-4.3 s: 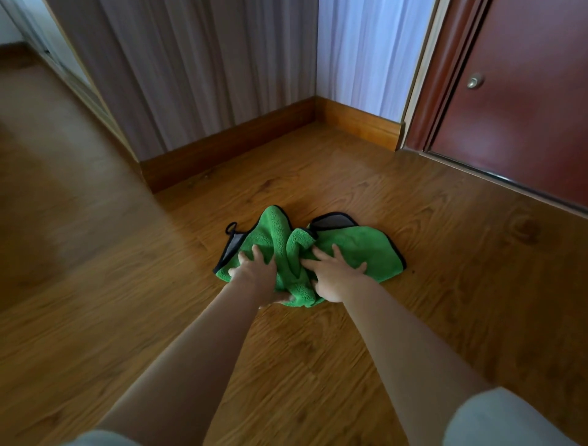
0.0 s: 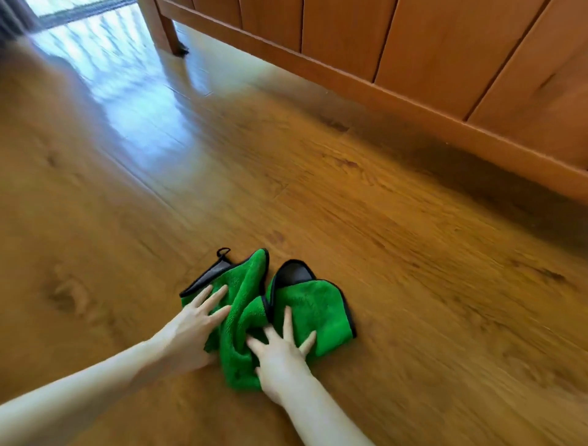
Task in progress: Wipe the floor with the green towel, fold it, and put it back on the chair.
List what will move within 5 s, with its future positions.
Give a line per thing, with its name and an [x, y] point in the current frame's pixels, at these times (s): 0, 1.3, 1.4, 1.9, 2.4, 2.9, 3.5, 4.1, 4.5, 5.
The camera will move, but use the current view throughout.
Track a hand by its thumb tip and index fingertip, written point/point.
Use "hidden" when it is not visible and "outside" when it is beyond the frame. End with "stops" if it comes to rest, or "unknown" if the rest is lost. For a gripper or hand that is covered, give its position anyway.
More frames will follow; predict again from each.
green towel with black trim: hidden [407, 428] outside outside outside outside outside outside outside outside

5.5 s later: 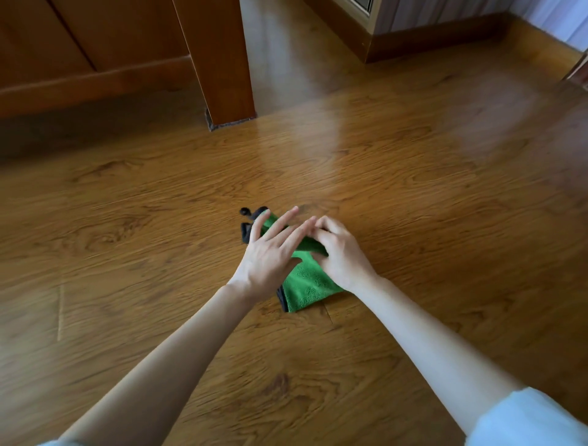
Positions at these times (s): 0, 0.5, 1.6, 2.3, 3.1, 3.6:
green towel with black trim: [300, 262] [290, 270] [339, 224] hidden hidden outside
left hand: [295, 258]/[309, 217] [269, 286]/[281, 276] [291, 213]/[312, 186] unknown
right hand: [314, 251]/[303, 231] [326, 300]/[309, 277] [407, 251]/[395, 218] unknown

